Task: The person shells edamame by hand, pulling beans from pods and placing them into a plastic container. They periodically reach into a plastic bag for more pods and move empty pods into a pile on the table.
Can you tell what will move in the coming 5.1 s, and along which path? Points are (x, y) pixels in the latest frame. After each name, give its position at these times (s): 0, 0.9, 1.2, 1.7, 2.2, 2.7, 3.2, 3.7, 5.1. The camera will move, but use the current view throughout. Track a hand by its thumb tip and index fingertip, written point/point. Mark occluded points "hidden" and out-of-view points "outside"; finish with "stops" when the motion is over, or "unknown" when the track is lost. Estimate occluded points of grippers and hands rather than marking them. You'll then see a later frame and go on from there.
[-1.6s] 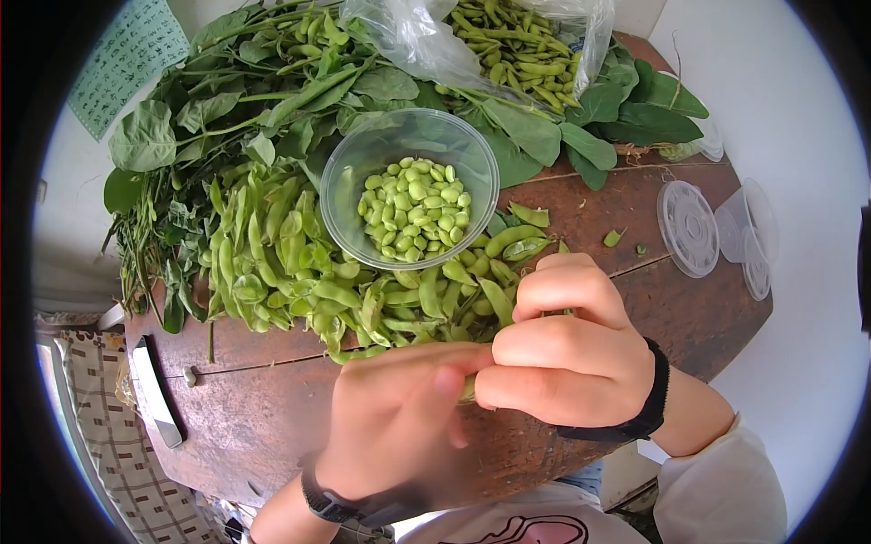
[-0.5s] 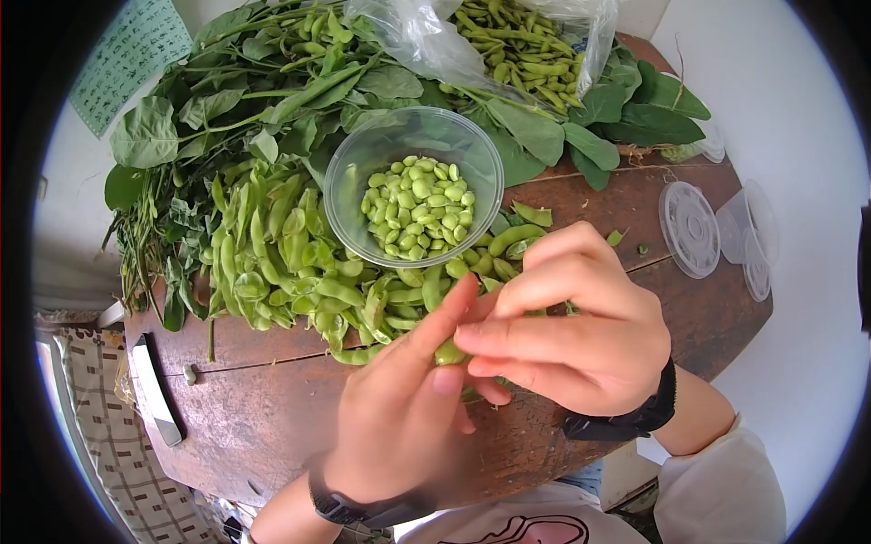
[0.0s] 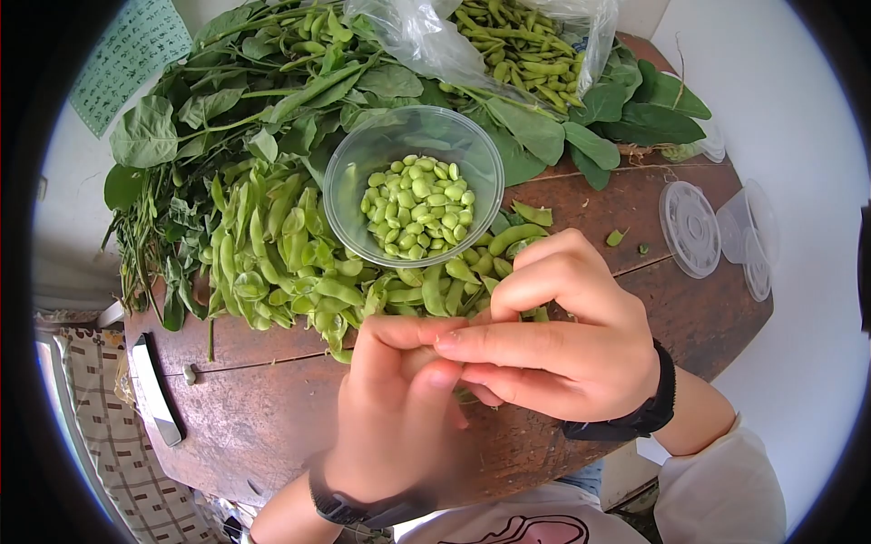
green edamame pod: (456, 362) hidden hidden (456, 346) (466, 338) (509, 292) hidden hidden hidden
left hand: (443, 362)/(438, 329) (433, 349)/(445, 346) (440, 344)/(451, 342) (434, 335)/(438, 329) (452, 346)/(438, 329) (443, 336)/(402, 312) (427, 325)/(397, 304) (417, 333)/(404, 304) (460, 357)/(488, 351)
right hand: (474, 376)/(455, 343) (469, 371)/(451, 345) (475, 373)/(464, 353) (470, 362)/(475, 338) (479, 341)/(482, 321) (506, 309)/(515, 276) (498, 142)/(477, 111) (555, 75)/(548, 66) (486, 349)/(451, 309)

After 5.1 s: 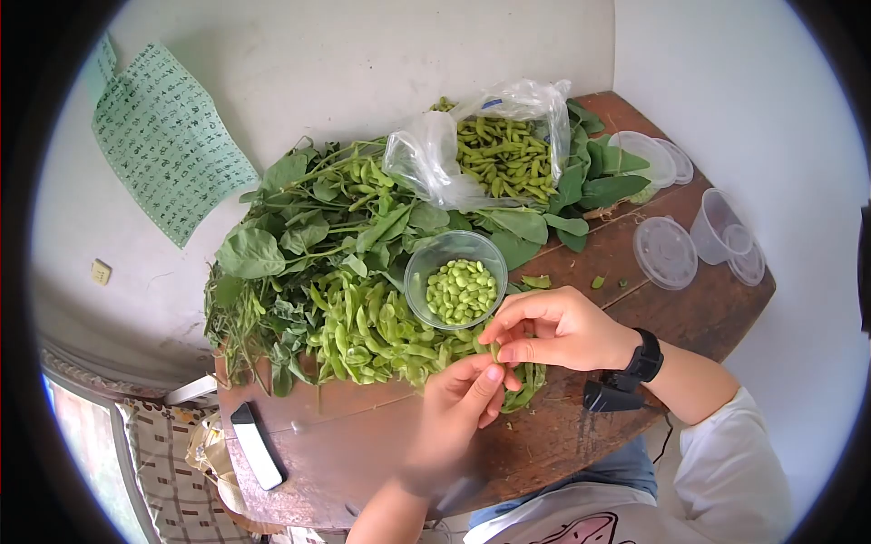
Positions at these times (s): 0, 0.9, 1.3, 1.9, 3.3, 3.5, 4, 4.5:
green edamame pod: (495, 352) (498, 355) (497, 357) (489, 355) (420, 251) (424, 256) (440, 269) (445, 253)
left hand: (494, 368)/(512, 366) (498, 370)/(513, 369) (499, 372)/(495, 349) (492, 362)/(477, 349) (416, 272)/(405, 241) (422, 277)/(400, 239) (437, 287)/(418, 246) (417, 270)/(400, 240)
right hand: (503, 357)/(484, 342) (506, 365)/(472, 326) (503, 370)/(480, 323) (502, 361)/(479, 326) (462, 289)/(447, 278) (443, 276)/(436, 247) (453, 280)/(449, 263) (459, 259)/(464, 251)

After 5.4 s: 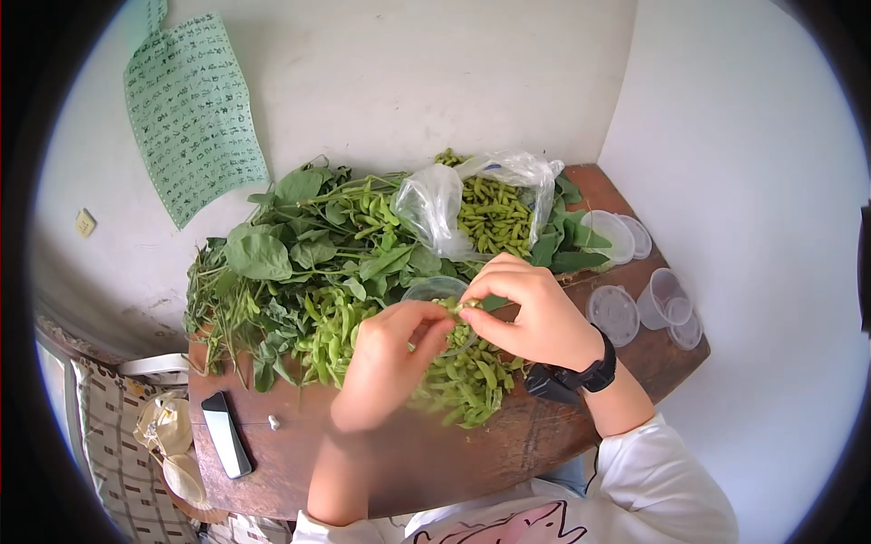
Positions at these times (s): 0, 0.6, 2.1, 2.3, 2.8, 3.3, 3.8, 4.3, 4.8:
green edamame pod: (460, 307) (462, 299) (467, 300) (498, 280) hidden hidden hidden hidden hidden
left hand: (444, 329)/(442, 321) (446, 313)/(440, 302) (439, 311)/(440, 301) (437, 319)/(431, 306) (435, 313)/(430, 298) (381, 302)/(366, 286) (387, 317)/(364, 301) (357, 320)/(332, 300) (358, 328)/(330, 308)
right hand: (470, 313)/(471, 304) (469, 311)/(487, 302) (472, 311)/(480, 303) (493, 283)/(480, 268) (527, 307)/(516, 301) (572, 222)/(572, 224) (562, 232)/(564, 240) (572, 231)/(575, 234) (520, 237)/(520, 236)

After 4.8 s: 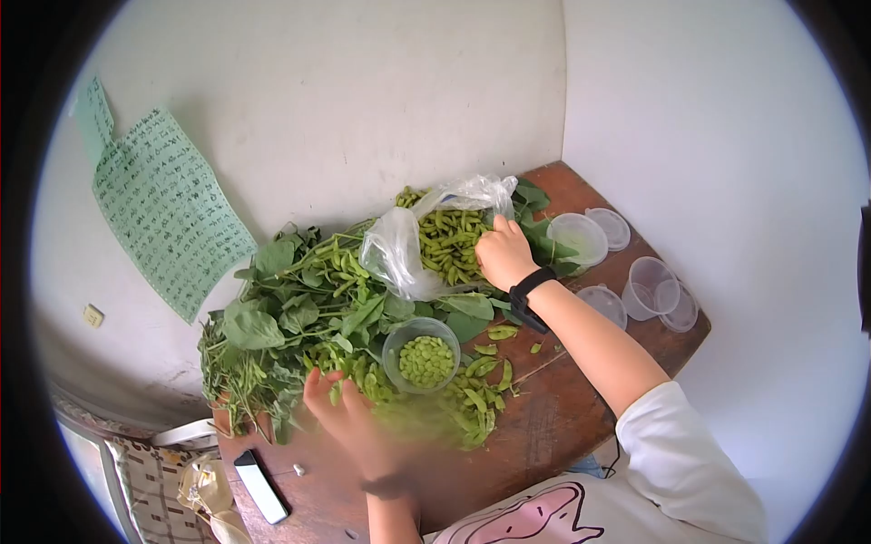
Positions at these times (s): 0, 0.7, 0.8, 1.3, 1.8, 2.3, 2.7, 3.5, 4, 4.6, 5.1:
green edamame pod: hidden (483, 241) (479, 258) (468, 359) (491, 378) (486, 376) (487, 383) (492, 382) (488, 381) stops
left hand: (344, 383)/(318, 369) (358, 390)/(347, 375) (392, 383)/(402, 376) (465, 371)/(477, 372) (488, 383)/(505, 399) (483, 379)/(500, 390) (482, 388)/(498, 397) (487, 388)/(488, 379) stops
right hand: (488, 260)/(488, 260) (491, 237)/(478, 231) (489, 258)/(471, 252) (477, 361)/(457, 352) (500, 375)/(479, 372) (495, 376)/(480, 373) (494, 387)/(474, 379) (494, 387)/(470, 344) (495, 385)/(473, 350) (489, 380)/(478, 365) (494, 384)/(480, 375)

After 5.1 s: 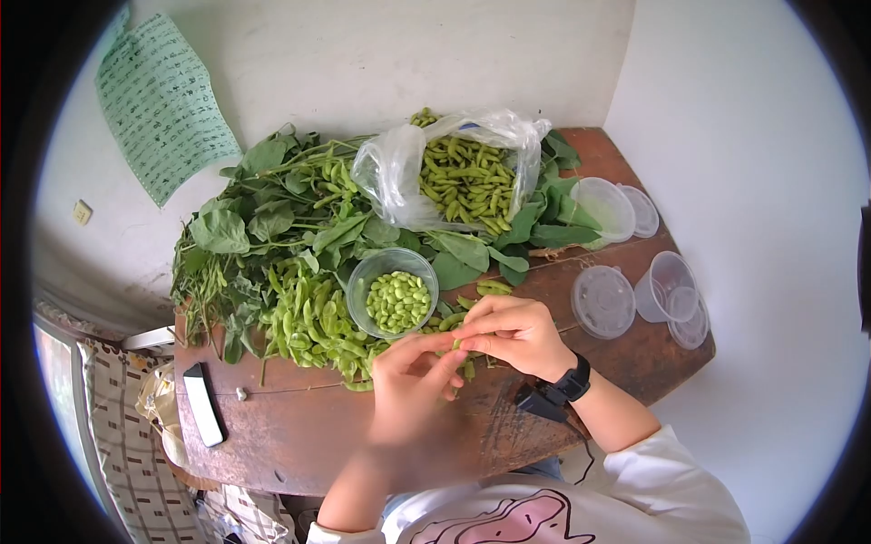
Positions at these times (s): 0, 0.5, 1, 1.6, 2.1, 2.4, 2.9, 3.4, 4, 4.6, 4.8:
green edamame pod: (457, 344) (458, 351) (451, 346) (466, 319) hidden hidden hidden hidden hidden hidden hidden
green edamame pod: hidden hidden hidden hidden hidden hidden hidden hidden (430, 315) (453, 337) (457, 348)
left hand: (459, 353)/(455, 339) (458, 359)/(456, 348) (452, 354)/(444, 343) (386, 318)/(379, 309) (383, 313)/(368, 295) (380, 317)/(381, 305) (319, 326)/(354, 304) (328, 326)/(361, 309) (385, 326)/(413, 320) (446, 344)/(459, 348) (452, 350)/(466, 358)
right hand: (468, 350)/(454, 334) (470, 353)/(458, 344) (464, 347)/(456, 338) (476, 313)/(469, 299) (466, 316)/(459, 311) (489, 295)/(467, 304) (471, 163)/(463, 155) (465, 149)/(461, 142) (453, 310)/(433, 277) (458, 342)/(447, 330) (465, 355)/(452, 345)

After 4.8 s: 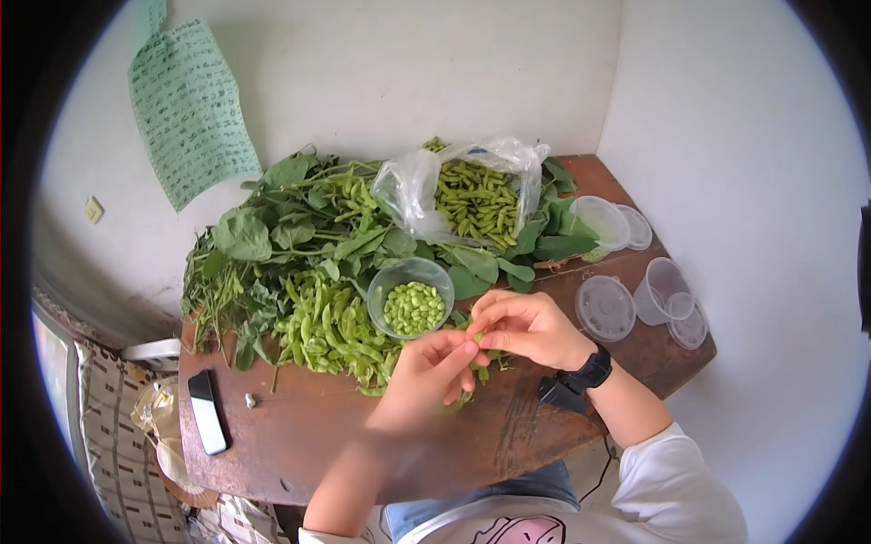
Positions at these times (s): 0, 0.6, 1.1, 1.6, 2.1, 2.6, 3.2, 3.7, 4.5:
green edamame pod: (476, 339) (469, 371) (477, 367) (470, 354) (465, 352) (466, 351) (458, 348) (459, 346) (420, 341)
left hand: (471, 342)/(483, 352) (469, 369)/(481, 384) (473, 372)/(484, 389) (466, 361)/(470, 343) (461, 359)/(456, 346) (462, 361)/(455, 352) (455, 358)/(444, 350) (456, 355)/(449, 342) (410, 345)/(413, 333)
right hand: (485, 343)/(472, 334) (481, 372)/(474, 366) (481, 373)/(455, 347) (477, 364)/(459, 308) (475, 359)/(458, 311) (474, 358)/(471, 349) (474, 352)/(467, 343) (472, 354)/(463, 343) (438, 345)/(426, 326)

